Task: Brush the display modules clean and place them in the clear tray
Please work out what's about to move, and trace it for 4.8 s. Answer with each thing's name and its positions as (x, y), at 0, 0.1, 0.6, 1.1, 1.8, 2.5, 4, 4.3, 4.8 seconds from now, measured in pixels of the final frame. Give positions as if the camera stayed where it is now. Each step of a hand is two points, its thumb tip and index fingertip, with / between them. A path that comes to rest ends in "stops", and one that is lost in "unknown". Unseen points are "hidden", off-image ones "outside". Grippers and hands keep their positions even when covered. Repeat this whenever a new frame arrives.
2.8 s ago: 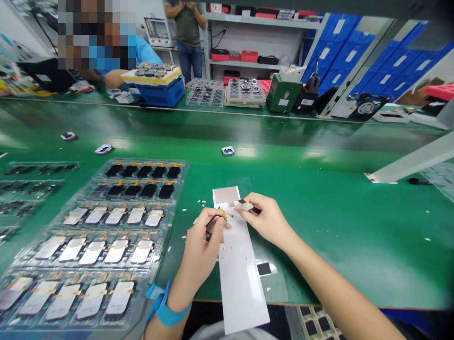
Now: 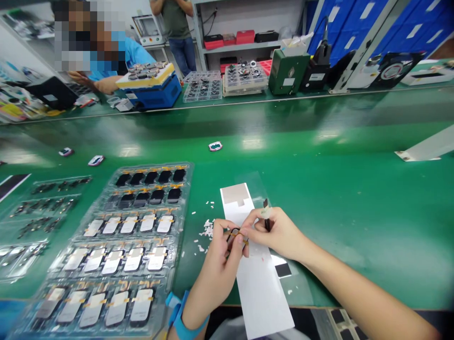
black tweezers with taped handle: (267, 215) (265, 215) (268, 187) (276, 188) (293, 223) (292, 222) (275, 200) (277, 198) (275, 263)
small display module with flex cable: (235, 238) (234, 238) (233, 225) (232, 224) (235, 232) (235, 231) hidden hidden (104, 204)
small display module with flex cable: (127, 198) (127, 198) (127, 198) (127, 198) (127, 198) (127, 198) (127, 198) (121, 200) (235, 238)
left hand: (240, 234)/(237, 235) (241, 233)/(236, 234) (237, 225)/(240, 224) (238, 223)/(241, 223) (235, 219)/(240, 223) (234, 219)/(241, 224) (123, 193)/(117, 194) (133, 189)/(133, 194) (241, 236)/(243, 241)
right hand: (237, 232)/(245, 237) (237, 231)/(244, 238) (254, 187)/(256, 193) (257, 192)/(265, 192) (270, 220)/(277, 222) (269, 218)/(277, 220) (252, 206)/(256, 203) (255, 202)/(257, 200) (253, 236)/(248, 234)

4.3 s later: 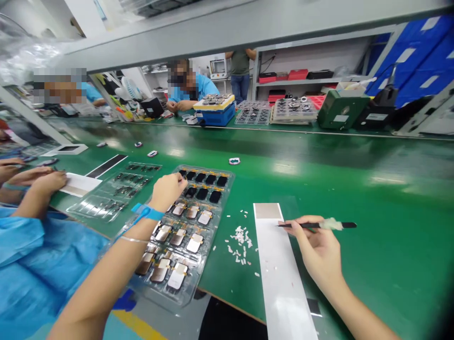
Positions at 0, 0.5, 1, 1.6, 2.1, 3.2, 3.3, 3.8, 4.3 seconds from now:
black tweezers with taped handle: (317, 225) (310, 283) (294, 269) (304, 237) (302, 247) (318, 224) (325, 221) (310, 208) (313, 208)
small display module with flex cable: (180, 188) (270, 246) (269, 244) (269, 245) (269, 247) (269, 247) (270, 245) (276, 237) (277, 238)
left hand: (190, 182)/(188, 186) (275, 247)/(276, 254) (276, 241)/(278, 245) (274, 241)/(270, 244) (272, 242)/(271, 248) (273, 244)/(271, 248) (276, 245)/(273, 249) (277, 238)/(282, 232) (277, 238)/(285, 233)
right hand: (293, 222)/(294, 222) (288, 251)/(285, 247) (288, 240)/(281, 243) (278, 238)/(280, 250) (276, 241)/(276, 248) (313, 216)/(298, 230) (320, 213)/(302, 223) (291, 207)/(298, 208) (292, 208)/(299, 208)

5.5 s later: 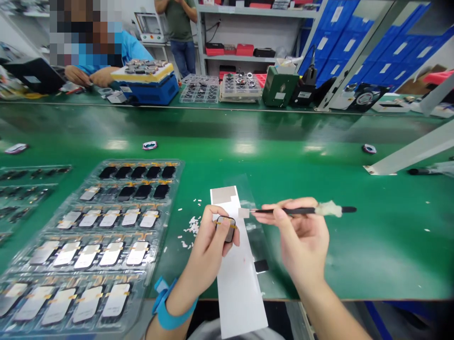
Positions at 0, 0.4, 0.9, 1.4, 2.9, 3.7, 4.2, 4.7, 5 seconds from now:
black tweezers with taped handle: (304, 211) (288, 221) (284, 220) (281, 224) (292, 234) (274, 234) (274, 235) (282, 237) (293, 237)
small display module with flex cable: (226, 229) (228, 229) (226, 230) (228, 229) (176, 280) (105, 193) hidden hidden hidden
left hand: (228, 214)/(228, 221) (232, 224)/(228, 221) (231, 225)/(224, 220) (222, 225)/(225, 223) (182, 266)/(189, 263) (110, 186)/(105, 183) (103, 200)/(120, 190) (124, 187)/(118, 187) (135, 181)/(132, 185)
right hand: (275, 206)/(286, 207) (265, 217)/(273, 216) (263, 218)/(269, 217) (259, 222)/(267, 222) (265, 228)/(282, 229) (252, 229)/(273, 231) (255, 230)/(272, 232) (256, 233)/(273, 232) (260, 230)/(272, 230)

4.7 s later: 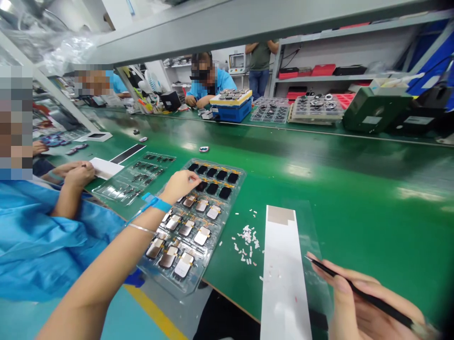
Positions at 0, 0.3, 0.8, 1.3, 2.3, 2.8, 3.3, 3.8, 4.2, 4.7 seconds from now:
black tweezers with taped handle: (372, 300) (394, 310) (290, 299) (276, 278) hidden hidden (312, 258) (306, 252) (308, 253) (308, 256)
small display module with flex cable: (201, 186) (203, 184) (266, 247) (264, 251) hidden hidden (273, 251) (267, 251) stops
left hand: (201, 181)/(197, 179) (210, 178)/(207, 181) (269, 252)/(275, 256) (274, 250)/(278, 250) unknown
right hand: (327, 275)/(357, 286) (335, 274)/(355, 282) (291, 261)/(282, 255) (289, 252)/(276, 245) (276, 242)/(280, 237) unknown

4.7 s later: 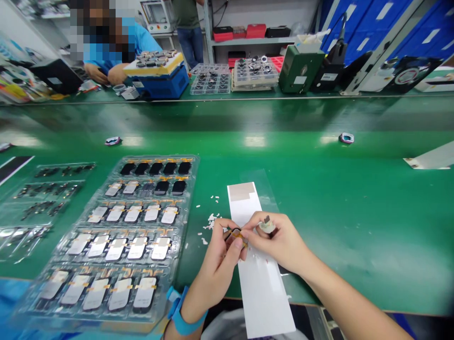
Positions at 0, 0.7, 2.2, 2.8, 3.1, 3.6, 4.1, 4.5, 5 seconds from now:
black tweezers with taped handle: (267, 226) (278, 199) (272, 229) (271, 221) (271, 219) (292, 182) (276, 184) (284, 181) (312, 226)
small display module with flex cable: (233, 237) (231, 230) (236, 240) (238, 241) (239, 241) (241, 225) (249, 217) (250, 216) (245, 224)
left hand: (237, 234)/(237, 235) (232, 224)/(234, 229) (243, 242)/(243, 239) (242, 240)/(244, 235) (245, 240)/(245, 235) (245, 227)/(247, 227) (249, 219)/(255, 211) (249, 217)/(255, 211) (248, 219)/(248, 223)
right hand: (239, 232)/(248, 240) (264, 211)/(257, 216) (245, 238)/(246, 247) (245, 238)/(249, 244) (244, 237)/(252, 245) (278, 183)/(265, 195) (259, 185)/(265, 187) (271, 181)/(275, 183) (281, 221)/(292, 223)

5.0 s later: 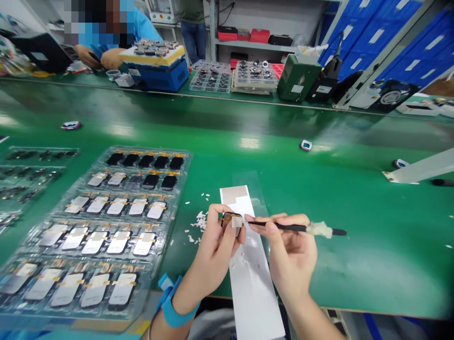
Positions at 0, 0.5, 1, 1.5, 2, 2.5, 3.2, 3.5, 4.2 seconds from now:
black tweezers with taped handle: (297, 228) (295, 230) (295, 231) (294, 234) (300, 232) (295, 224) (290, 214) (291, 215) (292, 218)
small display module with flex cable: (233, 223) (235, 225) (235, 225) (231, 227) (231, 225) (120, 199) (128, 185) hidden hidden
left hand: (237, 218)/(236, 222) (232, 218)/(239, 220) (232, 218)/(236, 225) (234, 216)/(229, 227) (235, 214)/(232, 224) (132, 201)/(132, 212) (129, 184)/(136, 174) (133, 189)/(142, 177) (127, 185)/(139, 176)

